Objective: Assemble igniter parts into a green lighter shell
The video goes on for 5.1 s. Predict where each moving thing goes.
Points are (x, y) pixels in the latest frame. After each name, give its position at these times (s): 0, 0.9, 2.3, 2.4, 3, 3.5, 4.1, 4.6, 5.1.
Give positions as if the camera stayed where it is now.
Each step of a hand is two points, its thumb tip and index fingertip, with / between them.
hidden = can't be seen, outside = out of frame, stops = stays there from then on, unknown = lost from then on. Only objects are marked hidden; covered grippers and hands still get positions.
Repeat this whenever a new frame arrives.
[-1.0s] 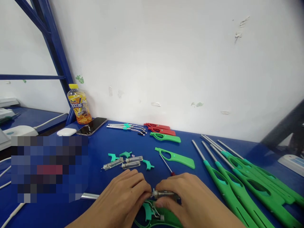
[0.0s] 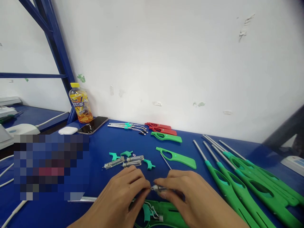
clear gas canister: (163, 188) (162, 192) (169, 194) (170, 195) (171, 204) (171, 209) (172, 210) (173, 211) (173, 213)
green lighter body with metal nozzle: (158, 213) (158, 213) (158, 213) (158, 213) (158, 216) (159, 218) (159, 219) (159, 219) (160, 221)
left hand: (146, 185)/(152, 195) (146, 187)/(152, 198) (132, 180)/(142, 181) (127, 188)/(135, 188) (136, 208)/(146, 211) (134, 205)/(144, 216) (135, 203)/(147, 206) (136, 203)/(143, 217) (134, 207)/(139, 226)
right hand: (161, 189)/(149, 190) (162, 191)/(151, 199) (162, 198)/(157, 198) (163, 202)/(157, 198) (164, 213)/(161, 211) (173, 218)/(161, 219) (179, 214)/(163, 219) (179, 217)/(164, 221) (179, 212)/(167, 223)

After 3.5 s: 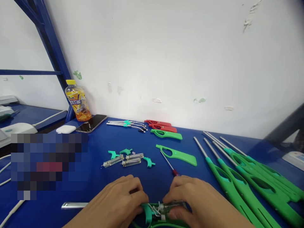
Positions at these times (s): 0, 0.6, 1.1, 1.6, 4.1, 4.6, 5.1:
green lighter shell cover: (178, 155) (178, 155) (178, 155) (178, 155) (178, 156) (182, 158) (185, 155)
left hand: (135, 203)/(145, 213) (135, 201)/(147, 204) (137, 201)/(143, 214) (135, 205)/(139, 223) unknown
right hand: (174, 216)/(162, 216) (179, 211)/(163, 217) (180, 214)/(165, 218) (180, 210)/(167, 221) (189, 165)/(180, 156) (194, 163)/(184, 154) (196, 164)/(184, 153)

